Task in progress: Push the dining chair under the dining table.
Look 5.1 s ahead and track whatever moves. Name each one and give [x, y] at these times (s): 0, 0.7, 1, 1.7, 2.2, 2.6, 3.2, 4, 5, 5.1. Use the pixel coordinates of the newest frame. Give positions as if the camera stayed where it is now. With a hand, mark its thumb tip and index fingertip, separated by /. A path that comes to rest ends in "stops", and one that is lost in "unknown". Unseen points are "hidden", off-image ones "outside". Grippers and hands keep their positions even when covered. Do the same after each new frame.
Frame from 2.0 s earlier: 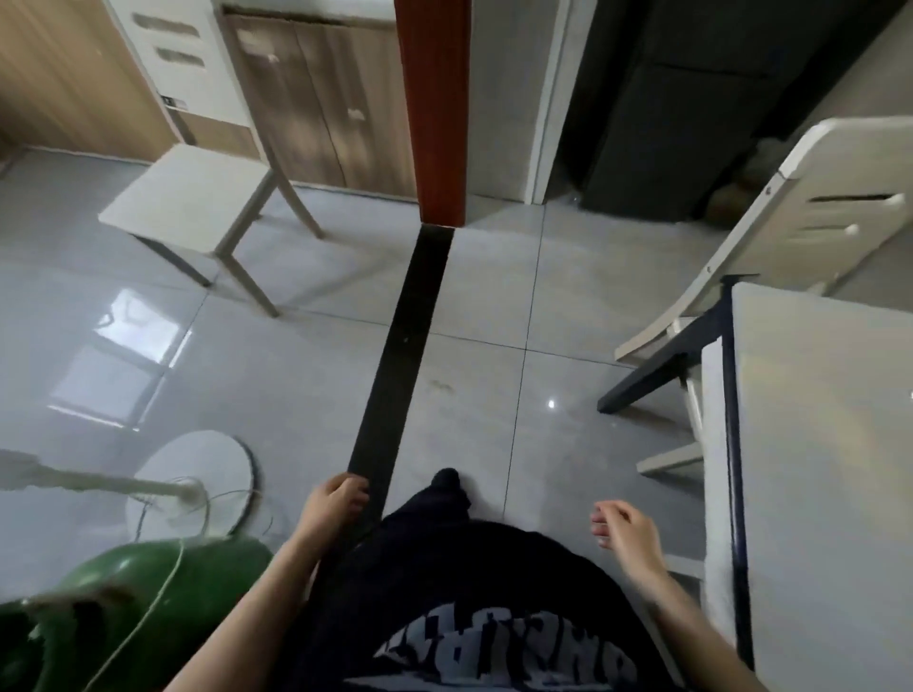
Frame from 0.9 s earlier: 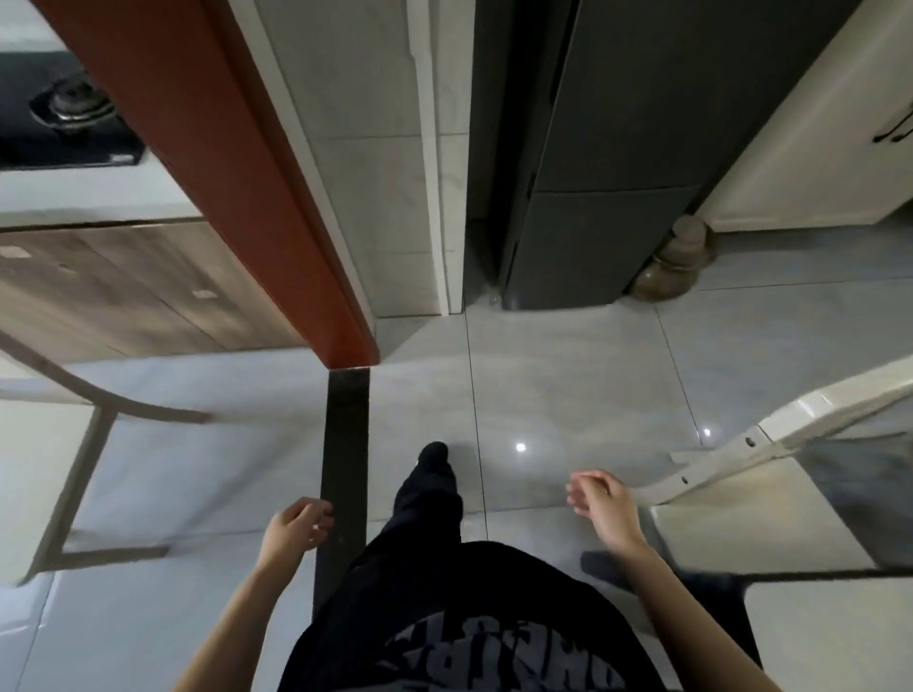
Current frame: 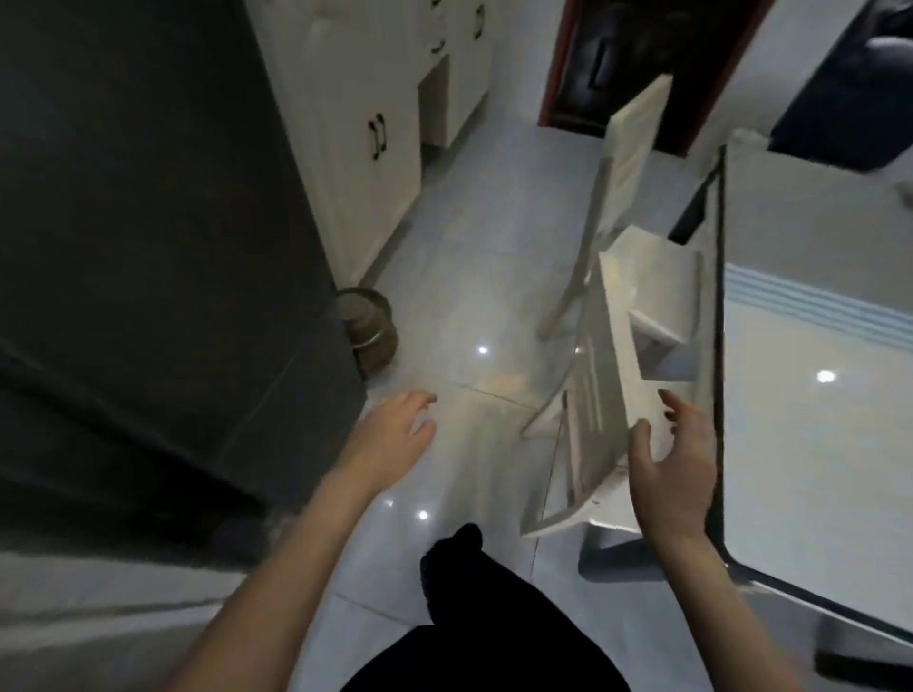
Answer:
white dining chair: [599, 414] [609, 387] [614, 402] [642, 365] [671, 368] [693, 376] [689, 373] [683, 326] stops
left hand: [432, 417]/[433, 402] [622, 313]/[614, 311] [628, 288]/[608, 288] [678, 249]/[664, 257] [730, 261]/[711, 262] [755, 271]/[735, 273] [749, 281]/[730, 282] [611, 167]/[614, 168] [650, 100]/[641, 110] [651, 102]/[643, 110]
right hand: [643, 420]/[659, 396] [617, 370]/[630, 391] [645, 384]/[625, 416] [676, 331]/[642, 350] [730, 350]/[701, 364] [763, 362]/[733, 370] [754, 365]/[728, 381] [646, 215]/[647, 209] [625, 101]/[630, 122] [625, 103]/[621, 127]

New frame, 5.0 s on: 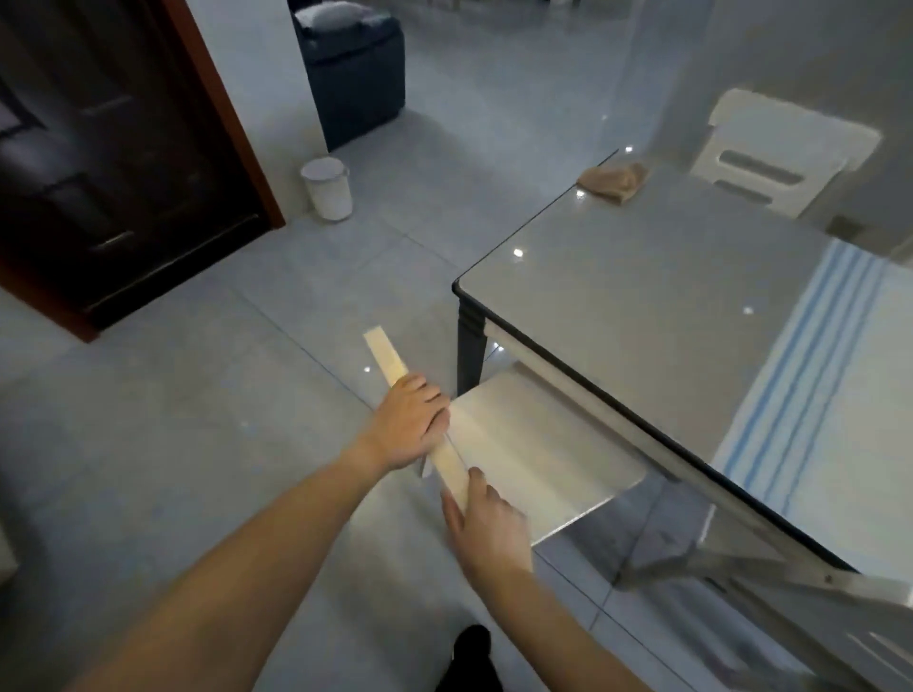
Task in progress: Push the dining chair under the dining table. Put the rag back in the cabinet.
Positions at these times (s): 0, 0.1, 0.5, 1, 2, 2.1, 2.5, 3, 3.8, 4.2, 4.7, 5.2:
white dining chair: [485, 449] [485, 450] [487, 446] [531, 444] [571, 438] [577, 434] [587, 418] [571, 403] stops
left hand: [445, 406]/[437, 418] [445, 404]/[439, 415] [451, 406]/[442, 419] [525, 391]/[508, 402] [546, 343]/[521, 356] [551, 340]/[527, 354] [569, 329]/[544, 341] [500, 319]/[498, 326] [207, 461]/[217, 466] [211, 293]/[219, 295] [242, 227]/[247, 232] [284, 153]/[286, 157]
right hand: [449, 476]/[473, 472] [452, 478]/[469, 489] [471, 488]/[484, 489] [590, 456]/[590, 485] [660, 436]/[650, 464] [666, 436]/[659, 458] [682, 418]/[679, 440] [634, 390]/[628, 388] [404, 364]/[399, 372] [389, 304]/[379, 305] [394, 226]/[388, 228] [415, 163]/[409, 164]

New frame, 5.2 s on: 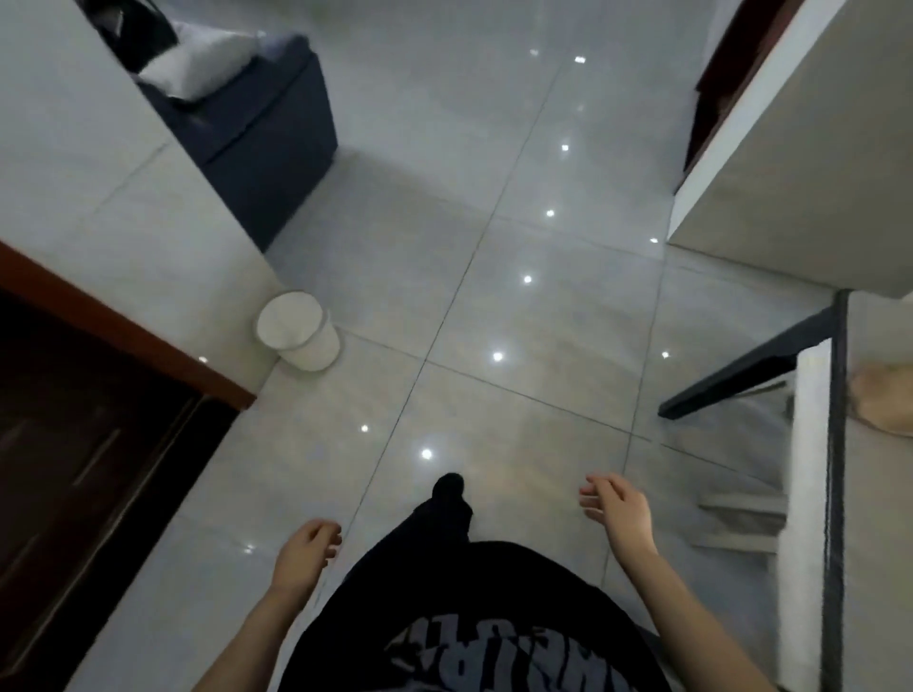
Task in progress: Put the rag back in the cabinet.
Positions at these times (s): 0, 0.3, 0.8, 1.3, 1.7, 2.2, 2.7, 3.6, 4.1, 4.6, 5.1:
tan rag: [883, 398] [883, 398] [883, 398] [883, 398] [883, 398] [899, 385] [903, 437] [564, 564] outside outside outside
left hand: [335, 532]/[344, 540] [406, 360]/[412, 367] [540, 322]/[546, 329] [721, 282]/[725, 290] [888, 290]/[865, 311] [866, 305]/[861, 320] outside [781, 572]/[770, 571] outside outside outside
right hand: [595, 481]/[583, 484] [623, 464]/[611, 468] [685, 479]/[675, 473] [883, 397]/[874, 393] outside outside/[912, 400] outside [567, 572]/[562, 567] outside outside outside

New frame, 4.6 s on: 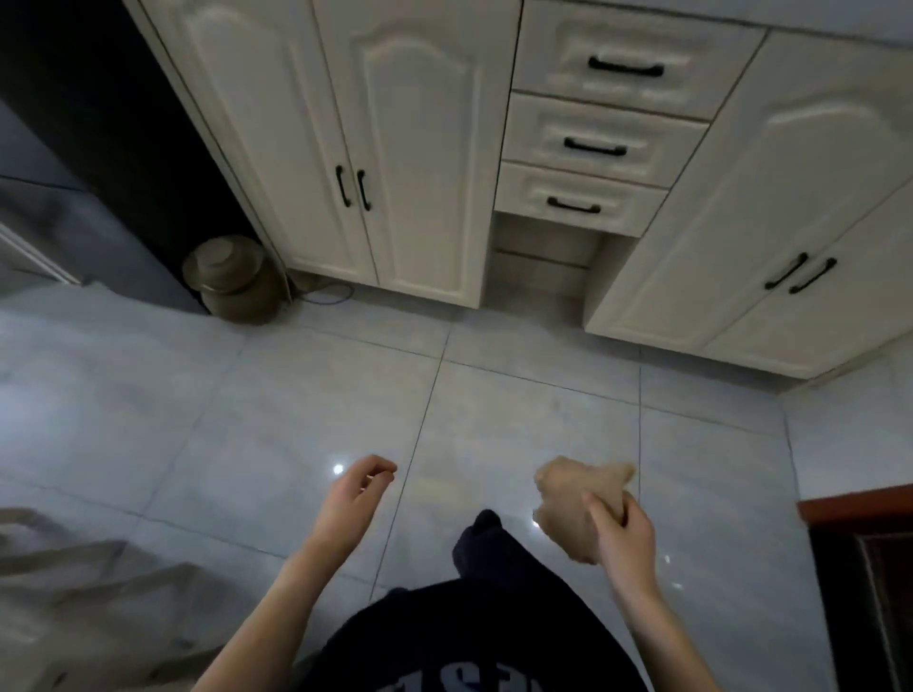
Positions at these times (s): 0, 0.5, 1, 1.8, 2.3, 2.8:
tan rag: [578, 504] [539, 327] [536, 194] outside outside outside
left hand: [387, 479]/[401, 478] [388, 341]/[401, 338] [423, 152]/[431, 150] outside outside outside
right hand: [586, 495]/[588, 496] [544, 321]/[548, 323] [545, 191]/[545, 190] outside outside outside

